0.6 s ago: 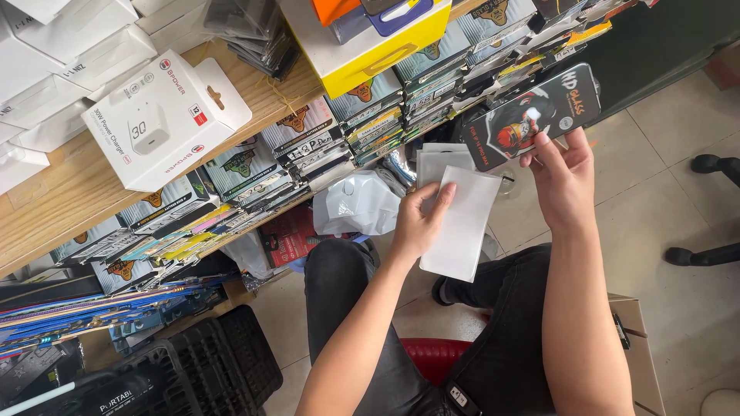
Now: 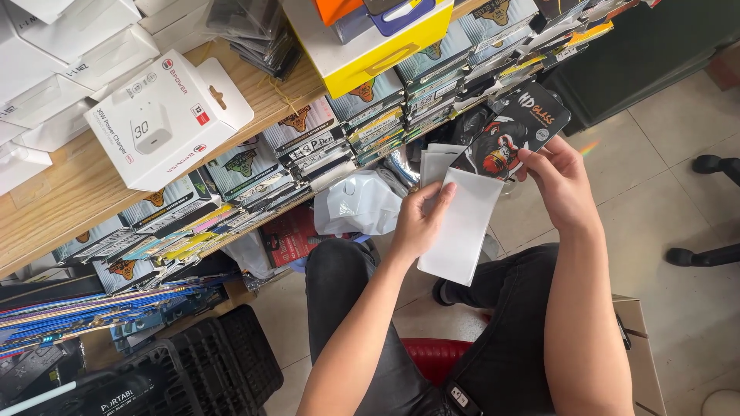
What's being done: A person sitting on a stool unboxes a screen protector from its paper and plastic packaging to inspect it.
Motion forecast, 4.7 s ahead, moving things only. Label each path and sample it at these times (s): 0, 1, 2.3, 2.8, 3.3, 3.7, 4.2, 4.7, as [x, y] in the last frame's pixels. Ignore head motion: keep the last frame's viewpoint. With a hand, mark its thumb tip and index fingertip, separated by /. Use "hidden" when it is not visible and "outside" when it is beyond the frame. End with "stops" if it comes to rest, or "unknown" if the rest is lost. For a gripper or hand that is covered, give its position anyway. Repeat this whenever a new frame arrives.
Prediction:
black HD Glass screen protector: [511, 133] [491, 153] hidden hidden hidden hidden hidden hidden
translucent white sleeve: [460, 226] [460, 231] [459, 222] [460, 224] [459, 223] [460, 222] [478, 219] [679, 279]
stack of white sleeved screen protectors: [438, 163] [441, 167] [443, 157] [444, 158] [443, 158] [444, 158] [458, 165] [475, 205]
left hand: [455, 187]/[463, 193] [464, 187]/[463, 210] [452, 183]/[458, 188] [452, 184]/[458, 189] [452, 184]/[458, 189] [452, 183]/[456, 197] [452, 186]/[459, 196] [462, 191]/[478, 194]
right hand: [521, 153]/[518, 144] [515, 150]/[515, 115] unknown

